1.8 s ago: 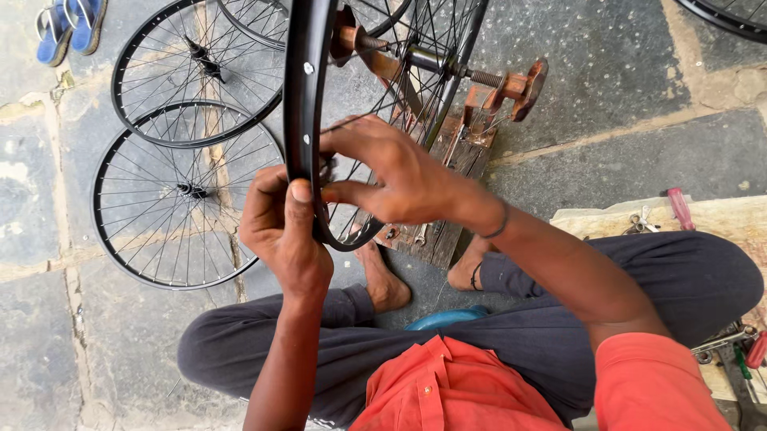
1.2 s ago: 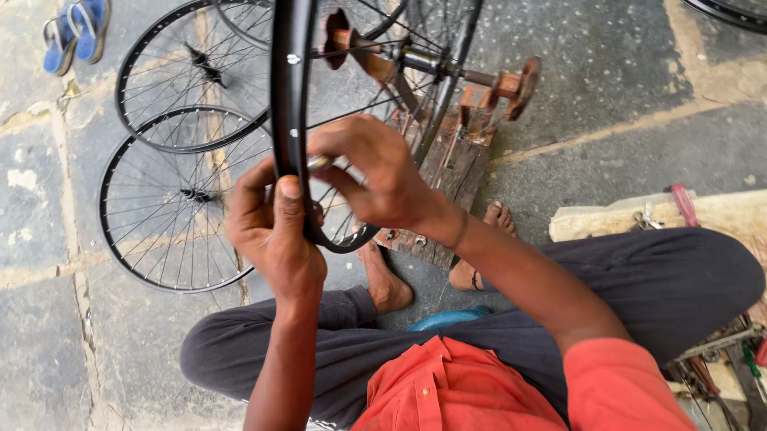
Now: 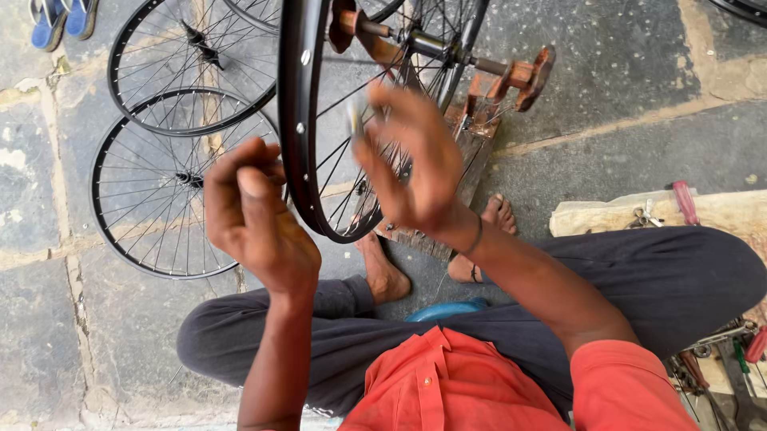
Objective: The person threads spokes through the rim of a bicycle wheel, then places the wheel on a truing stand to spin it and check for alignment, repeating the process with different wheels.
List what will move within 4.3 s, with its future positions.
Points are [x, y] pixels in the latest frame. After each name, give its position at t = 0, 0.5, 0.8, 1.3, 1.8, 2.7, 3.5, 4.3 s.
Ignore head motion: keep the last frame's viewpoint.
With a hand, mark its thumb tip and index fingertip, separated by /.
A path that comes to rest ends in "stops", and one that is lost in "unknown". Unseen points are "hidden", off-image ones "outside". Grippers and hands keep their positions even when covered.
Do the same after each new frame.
black spoked bicycle wheel: [381, 78] [382, 75] [381, 73] [384, 71] [382, 68] [385, 68] [429, 88] [411, 129]
small round metal spoke key: [355, 119] [325, 170] [317, 164] [323, 152] [337, 136] [331, 153] [472, 190] hidden
left hand: [258, 170]/[260, 149] [299, 185]/[304, 173] [291, 178]/[299, 170] [295, 174]/[301, 161] [290, 163]/[287, 171] [295, 163]/[311, 183] [328, 221]/[353, 226] [376, 238]/[381, 235]
right hand: [356, 142]/[365, 123] [334, 195]/[308, 156] [320, 183]/[316, 148] [324, 176]/[317, 139] [328, 161]/[354, 101] [320, 159]/[311, 136] [469, 184]/[470, 199] [430, 191]/[459, 210]

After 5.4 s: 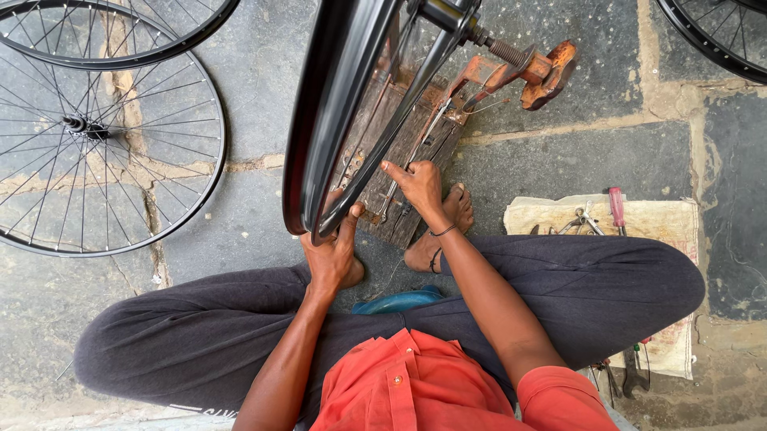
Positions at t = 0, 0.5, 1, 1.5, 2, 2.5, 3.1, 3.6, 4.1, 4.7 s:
black spoked bicycle wheel: [374, 96] [370, 94] [374, 103] [371, 101] [370, 101] [381, 85] [385, 87] [396, 83] stops
small round metal spoke key: hidden hidden hidden hidden [388, 179] [407, 182] stops
left hand: [356, 208]/[341, 191] [320, 229]/[302, 225] [340, 219]/[281, 179] [363, 207]/[347, 189] [322, 224]/[320, 209] [336, 219]/[302, 202] [244, 230]/[262, 233] [343, 210]/[302, 197] [326, 212]/[316, 223] [345, 215]/[318, 178]
right hand: [384, 166]/[412, 188] [385, 166]/[416, 188] [386, 164]/[414, 186] [386, 162]/[416, 185] [383, 193]/[392, 181] [405, 190]/[415, 186] stops

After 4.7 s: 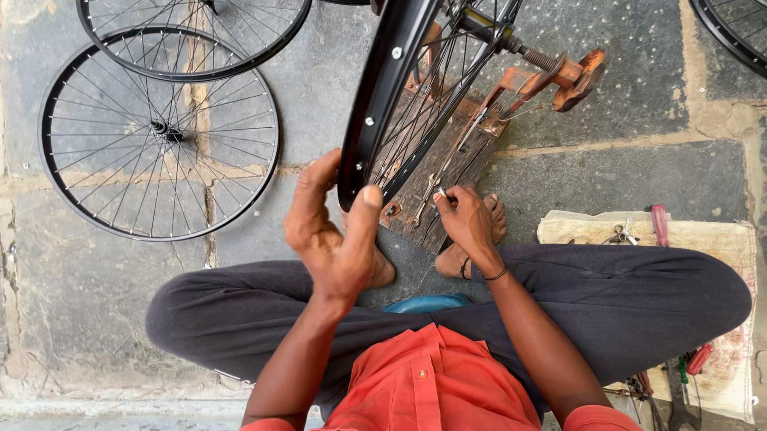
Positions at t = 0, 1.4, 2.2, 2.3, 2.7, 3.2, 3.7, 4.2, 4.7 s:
black spoked bicycle wheel: [419, 86] [421, 82] [441, 60] [467, 62] [466, 47] [451, 44] [449, 27] outside outside
small round metal spoke key: [440, 193] [441, 191] [436, 180] [437, 181] [437, 178] [438, 177] [450, 182] [486, 187] [484, 192]
left hand: [369, 198]/[348, 163] [362, 171]/[351, 171] [267, 123]/[261, 139] [320, 132]/[302, 116] [334, 77]/outside [247, 59]/outside [314, 106]/[303, 72] [390, 205]/[375, 184] [382, 214]/[364, 185]
right hand: [437, 197]/[448, 200] [436, 194]/[448, 198] [434, 184]/[444, 188] [436, 184]/[445, 186] [434, 180]/[446, 185] [435, 178]/[445, 186] [446, 184]/[456, 191] [479, 184]/[485, 195] [478, 193]/[485, 197]

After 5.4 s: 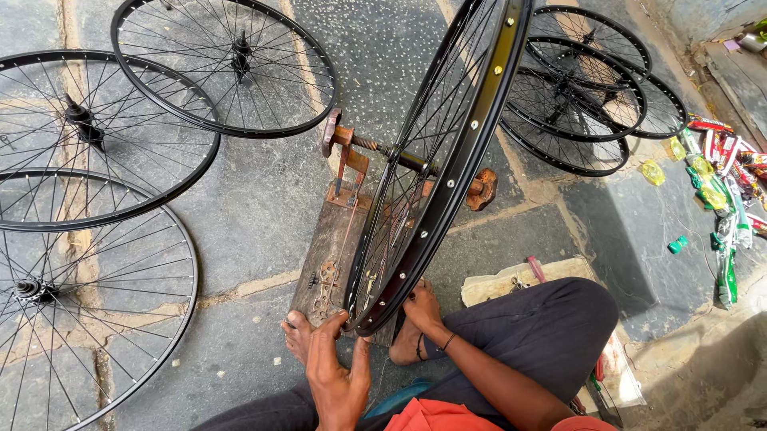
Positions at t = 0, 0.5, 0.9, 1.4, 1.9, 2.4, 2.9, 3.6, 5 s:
black spoked bicycle wheel: [437, 165] [439, 163] [437, 162] [440, 160] [440, 164] [383, 208] [348, 209] [405, 165] [348, 220]
small round metal spoke key: hidden hidden hidden hidden [397, 292] [400, 284] hidden hidden [348, 363]
left hand: [363, 338]/[343, 318] [368, 337]/[345, 315] [367, 337]/[346, 318] [362, 334]/[343, 315] [365, 297]/[347, 236] [298, 265]/[335, 242] [313, 279]/[300, 291] [328, 274]/[311, 296] [318, 275]/[307, 284]
right hand: [402, 293]/[405, 290] [402, 293]/[405, 292] [402, 296]/[404, 294] [401, 296]/[401, 291] [394, 292]/[397, 294] [396, 284]/[400, 296] [399, 276]/[396, 283] [378, 312]/[380, 311] [329, 366]/[355, 362]

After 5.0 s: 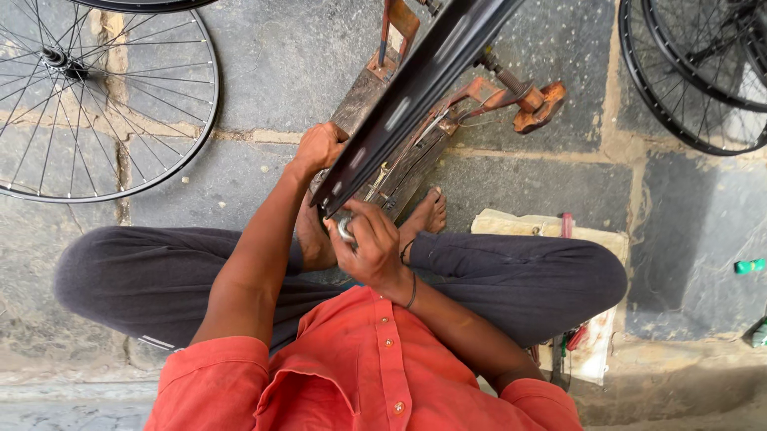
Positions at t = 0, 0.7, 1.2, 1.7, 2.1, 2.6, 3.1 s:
black spoked bicycle wheel: [413, 96] [396, 94] [387, 94] [437, 89] [495, 87] [495, 65] [430, 48]
small round metal spoke key: [345, 227] [347, 202] [384, 178] [380, 194] [408, 174] [477, 100] [428, 208]
left hand: [358, 140]/[345, 145] [341, 138]/[332, 141] [323, 177]/[318, 154] [349, 207]/[344, 179] [394, 178]/[385, 159] [394, 129]/[385, 85] [341, 156]/[348, 151]
right hand: [327, 221]/[352, 230] [340, 199]/[354, 200] [379, 193]/[390, 180] [378, 211]/[371, 168] [396, 161]/[421, 160] [470, 124]/[485, 104] [425, 216]/[425, 217]

